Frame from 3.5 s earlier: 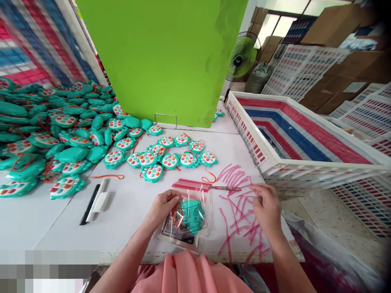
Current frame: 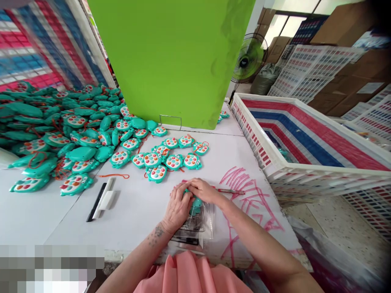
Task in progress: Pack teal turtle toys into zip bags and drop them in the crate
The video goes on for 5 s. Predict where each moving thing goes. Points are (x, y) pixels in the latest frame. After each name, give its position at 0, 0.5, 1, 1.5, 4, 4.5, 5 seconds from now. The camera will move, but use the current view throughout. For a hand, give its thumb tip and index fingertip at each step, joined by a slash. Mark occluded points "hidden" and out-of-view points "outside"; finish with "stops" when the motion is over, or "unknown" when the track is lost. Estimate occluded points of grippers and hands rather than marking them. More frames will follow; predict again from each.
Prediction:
teal turtle toy: (195, 203) (196, 201) (193, 214) (196, 217) hidden hidden hidden
clear plastic bag: (192, 220) (191, 217) (191, 211) (191, 216) hidden hidden hidden
left hand: (191, 198)/(193, 196) (194, 197)/(195, 198) (182, 190)/(178, 183) (188, 192)/(188, 195) unknown
right hand: (189, 184)/(185, 186) (206, 188)/(202, 181) (208, 186)/(204, 178) (196, 192)/(190, 187) unknown

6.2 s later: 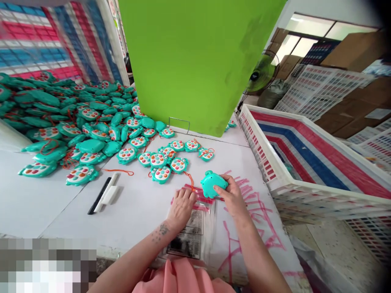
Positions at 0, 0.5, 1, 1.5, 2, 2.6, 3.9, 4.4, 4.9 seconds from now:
teal turtle toy: (213, 185) (211, 192) (203, 189) (197, 206) (195, 227) (197, 224) (195, 226) (196, 220) (198, 218)
clear plastic bag: (191, 230) (192, 228) (191, 230) (192, 227) (193, 226) (193, 225) (193, 226) (193, 221) (196, 219)
left hand: (192, 199)/(194, 200) (194, 200)/(191, 192) (198, 204)/(197, 204) (198, 203)/(196, 203) (199, 207)/(197, 209) (191, 201)/(193, 205) (188, 202)/(188, 206) (186, 203)/(188, 200) (185, 202)/(181, 211)
right hand: (216, 186)/(220, 177) (216, 193)/(216, 183) (205, 189)/(205, 181) (209, 192)/(207, 189) (207, 196)/(206, 187) (205, 196)/(201, 189) (241, 205)/(238, 205) (212, 203)/(210, 200) (216, 197)/(214, 189)

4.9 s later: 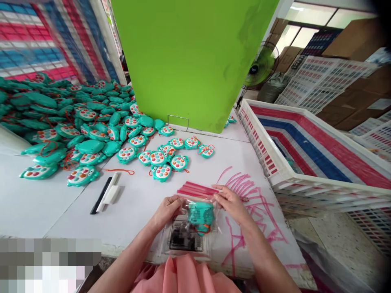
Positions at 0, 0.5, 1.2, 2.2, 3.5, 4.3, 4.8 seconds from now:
teal turtle toy: (200, 215) (313, 147) hidden hidden hidden hidden hidden
teal turtle toy: (207, 151) (207, 151) (209, 174) (197, 210) (200, 222) (199, 219) (198, 219)
clear plastic bag: (198, 216) (314, 147) hidden hidden hidden hidden hidden
clear plastic bag: hidden (190, 227) (193, 226) (193, 224) (196, 222) (196, 220) (195, 219)
pink peel-off strip: hidden hidden hidden hidden (195, 195) (224, 176) (222, 179)
left hand: (186, 199)/(183, 208) (192, 215)/(195, 208) (195, 210)/(193, 210) (199, 207)/(197, 208) (189, 198)/(187, 199) stops
right hand: (218, 193)/(215, 185) (231, 150)/(235, 140) (210, 180)/(210, 168) (209, 195)/(204, 191) (196, 195)/(190, 187) (231, 164)/(235, 163) (223, 172)/(223, 170)

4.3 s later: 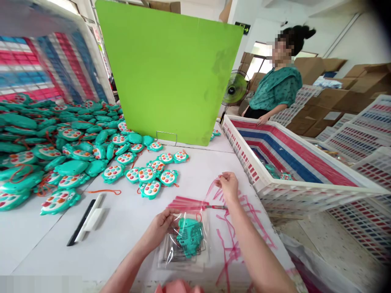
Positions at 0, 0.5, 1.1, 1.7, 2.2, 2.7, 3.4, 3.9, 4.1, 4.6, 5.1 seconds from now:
teal turtle toy: (190, 236) (189, 236) (188, 230) (202, 208) hidden hidden hidden hidden hidden hidden hidden
teal turtle toy: (169, 177) (169, 177) (169, 177) (169, 177) (169, 177) (182, 185) (193, 201) (189, 221) (189, 220) (190, 237) (194, 239)
clear plastic bag: (187, 237) (186, 236) (185, 230) (200, 208) hidden hidden hidden hidden hidden hidden hidden
clear plastic bag: hidden hidden hidden (183, 240) (187, 242) (187, 242) (188, 242) (187, 236) (189, 234) (186, 231) (188, 239)
left hand: (176, 214)/(179, 214) (179, 215)/(178, 217) (174, 214)/(177, 212) (178, 216)/(176, 223) (185, 225)/(185, 220) (185, 224)/(185, 222) (185, 222)/(190, 220) (186, 218)/(188, 217) (187, 217)/(188, 218) (177, 210)/(172, 199) (184, 214)/(186, 210)
right hand: (217, 176)/(221, 174) (211, 184)/(210, 182) (201, 210)/(198, 208) (218, 194)/(217, 187) (175, 185)/(175, 170) (185, 191)/(185, 185) (198, 204)/(198, 194) (196, 203)/(193, 203) (201, 203)/(198, 202) (203, 205)/(198, 198) (190, 209)/(183, 199)

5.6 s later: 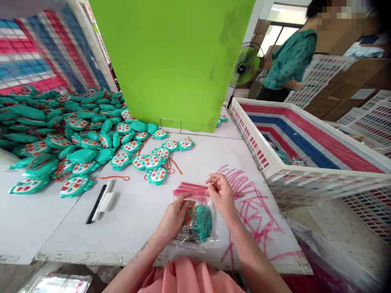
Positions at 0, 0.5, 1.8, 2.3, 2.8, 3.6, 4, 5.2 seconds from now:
teal turtle toy: (201, 222) (201, 225) (195, 222) (196, 220) (196, 217) (196, 218) (197, 214) hidden
left hand: (189, 202)/(193, 196) (190, 203)/(195, 195) (182, 200)/(185, 198) (182, 200)/(184, 198) (181, 200)/(184, 198) (182, 198)/(184, 198) (178, 200)/(179, 203) (187, 206)/(188, 203)
right hand: (207, 185)/(206, 178) (198, 190)/(194, 186) (230, 169)/(230, 170) (200, 187)/(194, 183) (215, 168)/(214, 170) (202, 195)/(200, 191) (210, 192)/(206, 192) (163, 186)/(156, 175)

